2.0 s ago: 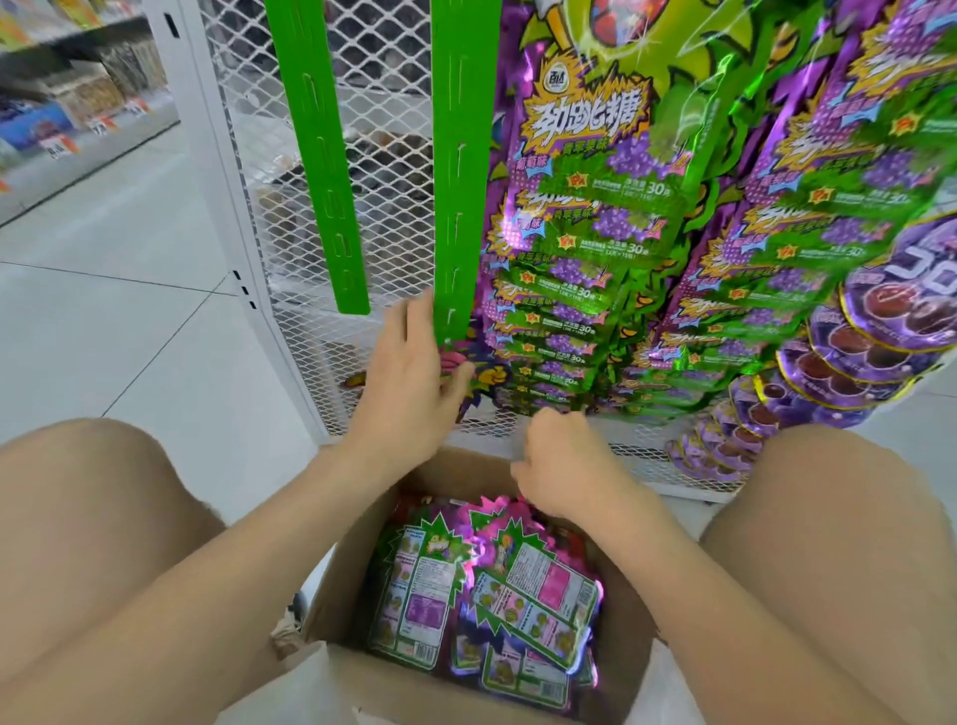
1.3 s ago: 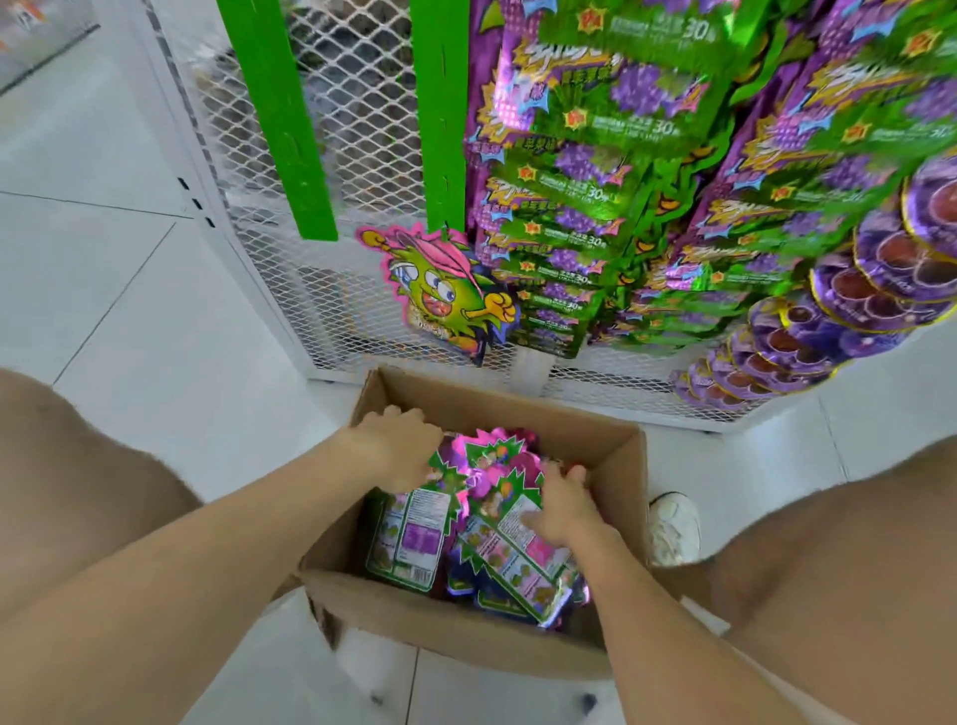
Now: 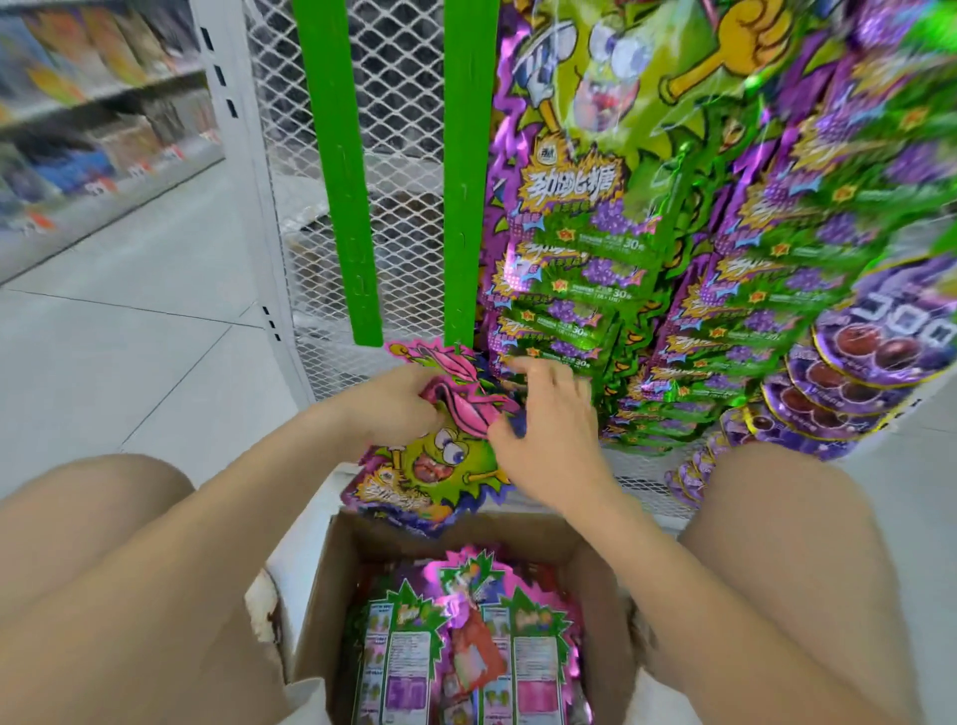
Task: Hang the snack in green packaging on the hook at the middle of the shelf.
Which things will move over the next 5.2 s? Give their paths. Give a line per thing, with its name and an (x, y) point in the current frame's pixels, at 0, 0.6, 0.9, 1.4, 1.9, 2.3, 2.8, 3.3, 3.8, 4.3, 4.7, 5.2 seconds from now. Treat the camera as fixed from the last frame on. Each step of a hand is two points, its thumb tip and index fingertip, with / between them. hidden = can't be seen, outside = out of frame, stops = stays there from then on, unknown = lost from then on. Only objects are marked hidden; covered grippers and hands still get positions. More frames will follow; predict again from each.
green and blue cartoon candy packet: (434, 456) (459, 390) (447, 415) (452, 431) (457, 403) (449, 431) (433, 372) stops
green and purple cartoon candy packet: (398, 658) (398, 658) (398, 658) (398, 658) (398, 658) (398, 658) (398, 658) (377, 653) (429, 495) (495, 428) (662, 97) outside
left hand: (442, 416)/(450, 416) (452, 310)/(441, 343) (434, 310)/(440, 327) (430, 326)/(427, 372) (454, 339)/(461, 365) (444, 360)/(438, 376) (434, 508)/(442, 502) (385, 533)/(390, 539) (415, 484)/(423, 444) (498, 382)/(484, 376) outside outside
right hand: (500, 418)/(506, 384) (481, 348)/(467, 355) (464, 340)/(469, 327) (477, 377)/(476, 375) (475, 349)/(480, 331) (466, 377)/(476, 362) (496, 549)/(496, 559) (415, 609)/(424, 620) (402, 533)/(418, 538) (550, 377)/(538, 363) outside outside

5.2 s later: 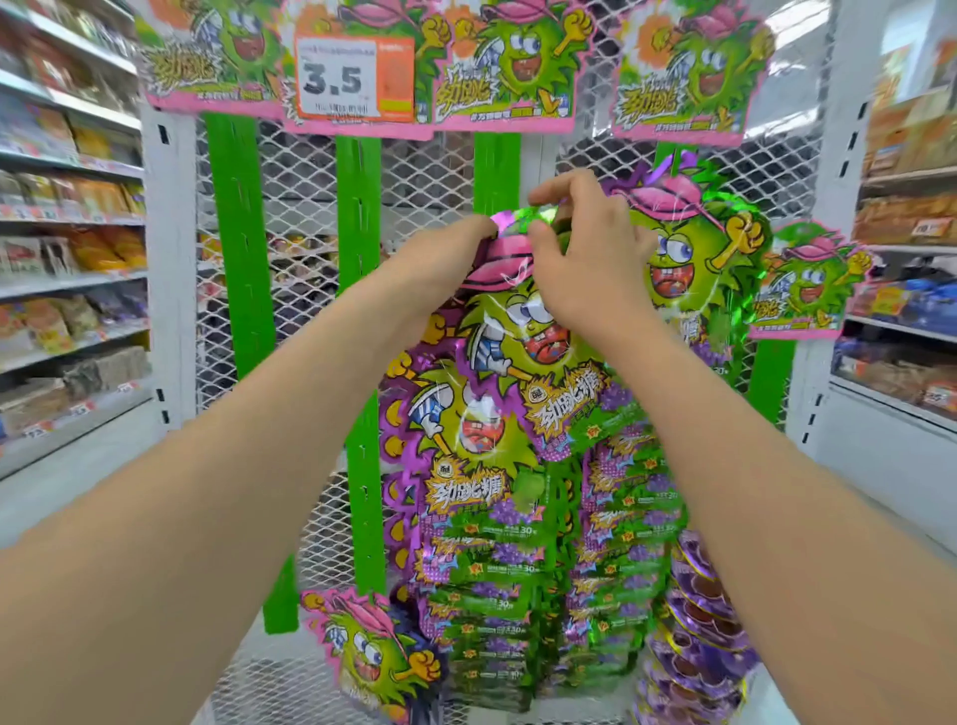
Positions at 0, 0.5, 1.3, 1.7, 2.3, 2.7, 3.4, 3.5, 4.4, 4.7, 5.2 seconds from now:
green and purple cartoon candy packet: (531, 336) (517, 361) (486, 380) stops
green and blue cartoon candy packet: outside outside outside outside outside outside (387, 664) (373, 646) (354, 694) (355, 672) (372, 672)
left hand: (497, 224)/(483, 261) (492, 254)/(497, 280) outside outside outside outside (344, 566)/(357, 555) (350, 556)/(351, 580) (333, 579)/(340, 578) (334, 580)/(352, 607) (339, 623)/(341, 584)
right hand: (547, 223)/(542, 197) (531, 249)/(536, 233) outside outside outside outside/(417, 713) (388, 595)/(395, 587) (383, 576)/(386, 570) (371, 593)/(374, 591) (371, 575)/(377, 572) (385, 611)/(399, 595)

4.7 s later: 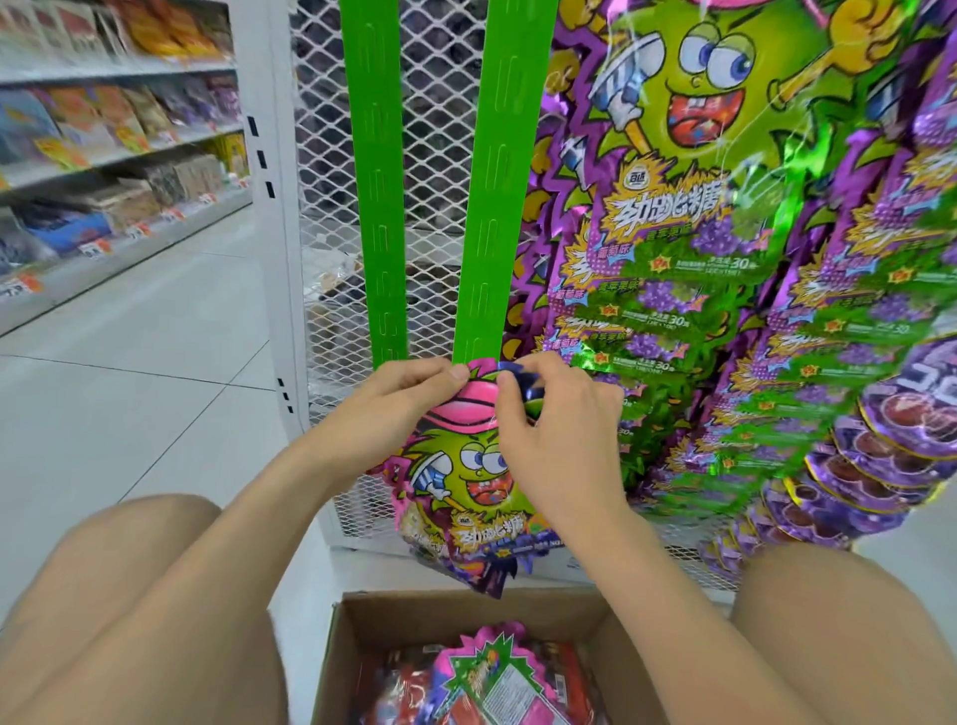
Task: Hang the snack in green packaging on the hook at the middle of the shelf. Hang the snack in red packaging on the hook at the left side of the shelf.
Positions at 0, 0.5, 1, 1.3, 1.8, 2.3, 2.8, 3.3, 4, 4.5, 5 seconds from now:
green and blue cartoon candy packet: (476, 460) (486, 465) (475, 428) (475, 428) (475, 428) (475, 428) (475, 428) (475, 428) hidden hidden hidden
green and blue cartoon candy packet: (501, 685) (501, 685) (501, 685) (487, 706) (489, 724) (455, 676) (522, 488) (497, 412) (478, 392) stops
left hand: (464, 367)/(481, 398) (464, 412)/(466, 375) (475, 609)/(479, 612) (461, 610)/(464, 623) (451, 615)/(418, 642) (440, 573)/(463, 568) (464, 406)/(462, 329) (490, 321)/(497, 355) (463, 451)/(472, 436) (412, 644)/(412, 658) (392, 660)/(416, 653)
right hand: (506, 368)/(508, 368) (514, 408)/(526, 396) (558, 672)/(567, 682) outside/(541, 647) (499, 664)/(505, 661) (496, 567)/(517, 527) (554, 428)/(522, 408) (525, 309)/(523, 305) (535, 455)/(527, 416) outside/(495, 723) (479, 719)/(478, 708)

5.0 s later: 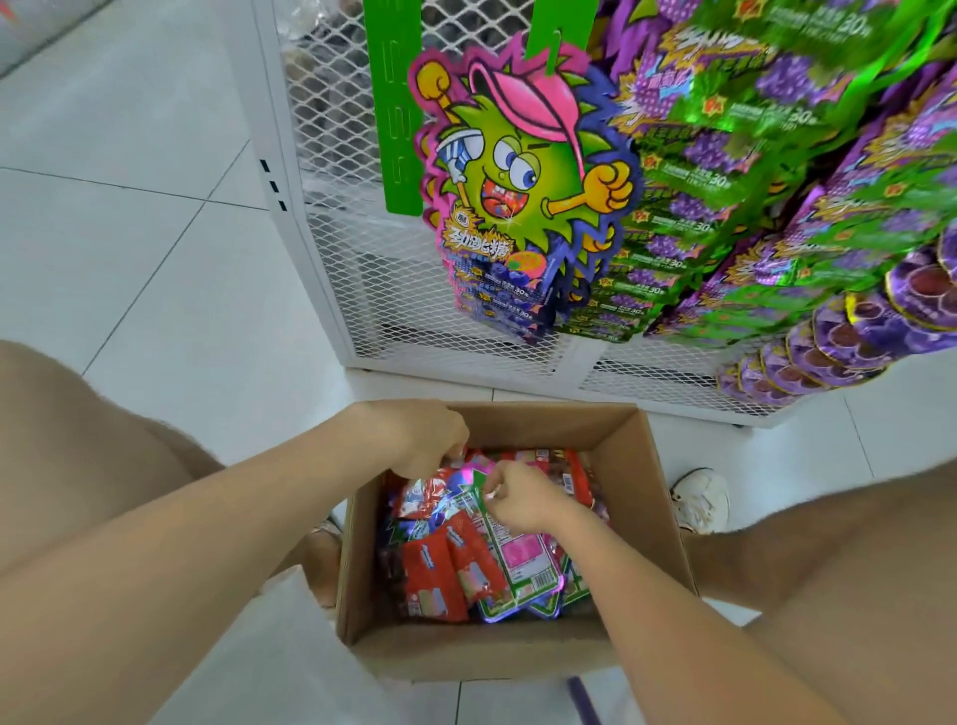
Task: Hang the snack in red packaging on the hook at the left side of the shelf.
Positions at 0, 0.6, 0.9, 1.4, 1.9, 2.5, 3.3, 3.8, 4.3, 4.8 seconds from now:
small red snack packet: (471, 558) (464, 461) (469, 405) (495, 275) (486, 273) (429, 322) (444, 339) (370, 230) stops
small red snack packet: (431, 578) (431, 578) (431, 578) (431, 578) (431, 578) (431, 578) (431, 578) (431, 578) (378, 526) (360, 393)
green plastic hanging strip: (396, 108) (396, 108) (396, 108) outside outside outside outside (296, 51) stops
left hand: (421, 455)/(443, 451) (443, 506)/(465, 428) (456, 357)/(482, 356) (399, 150)/(377, 93) (422, 103)/(380, 112) (436, 217)/(420, 269) (436, 233)/(425, 268) (441, 373)/(449, 370) (380, 417)/(389, 418) (373, 367)/(394, 357)
right hand: (498, 503)/(497, 495) (469, 448)/(469, 448) (487, 359)/(503, 322) (492, 237)/(516, 253) (471, 243)/(510, 255) (427, 249)/(485, 290) (447, 286)/(496, 325) (464, 458)/(470, 478) (403, 523)/(410, 519) (419, 343)/(422, 341)

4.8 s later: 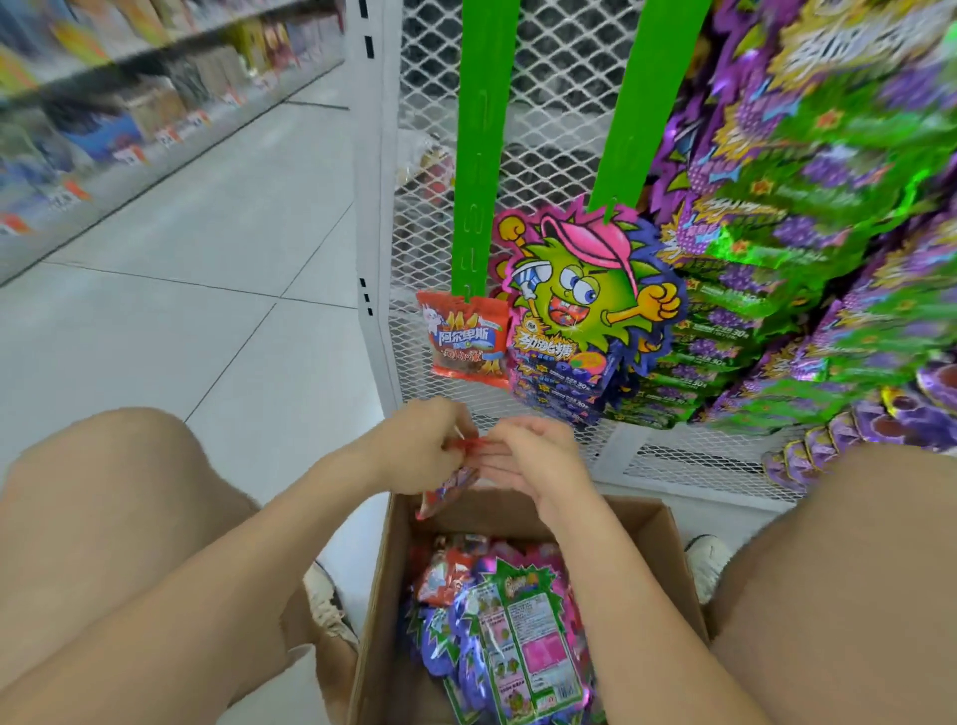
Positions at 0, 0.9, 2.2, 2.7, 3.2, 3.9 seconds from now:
small red snack packet: (452, 475) (516, 302) (476, 362) (462, 320) stops
green and blue cartoon candy packet: (523, 643) (523, 643) (523, 643) (523, 643) (517, 620) (510, 512)
green plastic hanging strip: (480, 149) (489, 67) (490, 102) (467, 215) stops
left hand: (450, 451)/(467, 441) (489, 227)/(466, 226) (466, 292)/(468, 280) (480, 518)/(484, 522) (476, 530)/(473, 534) (504, 457)/(499, 444)
right hand: (489, 429)/(490, 427) (514, 273)/(506, 269) (501, 330)/(538, 337) (542, 562)/(548, 565) (526, 609)/(570, 579) (498, 519)/(502, 489)

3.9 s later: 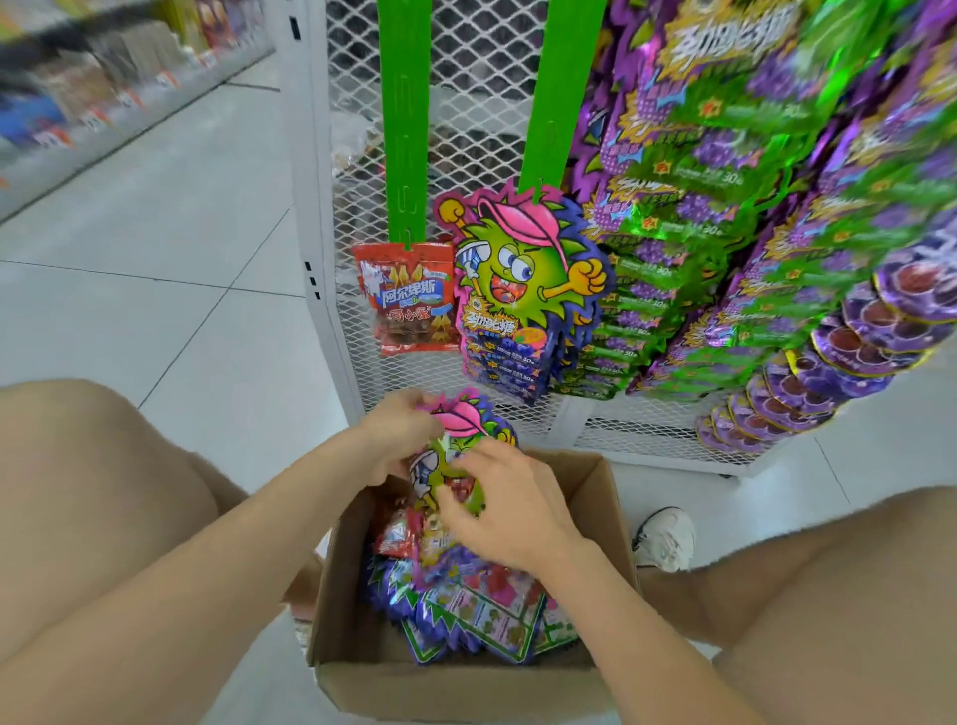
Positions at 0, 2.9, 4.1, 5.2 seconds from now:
green and blue cartoon candy packet: (456, 478) (511, 253) stops
green and blue cartoon candy packet: (493, 610) (493, 610) (596, 195) (541, 197)
left hand: (451, 429)/(447, 418) (432, 491)/(433, 499) (549, 50)/(562, 15) (496, 292)/(510, 283)
right hand: (443, 483)/(449, 458) (515, 558)/(499, 539) (625, 115)/(639, 66) (523, 333)/(512, 331)

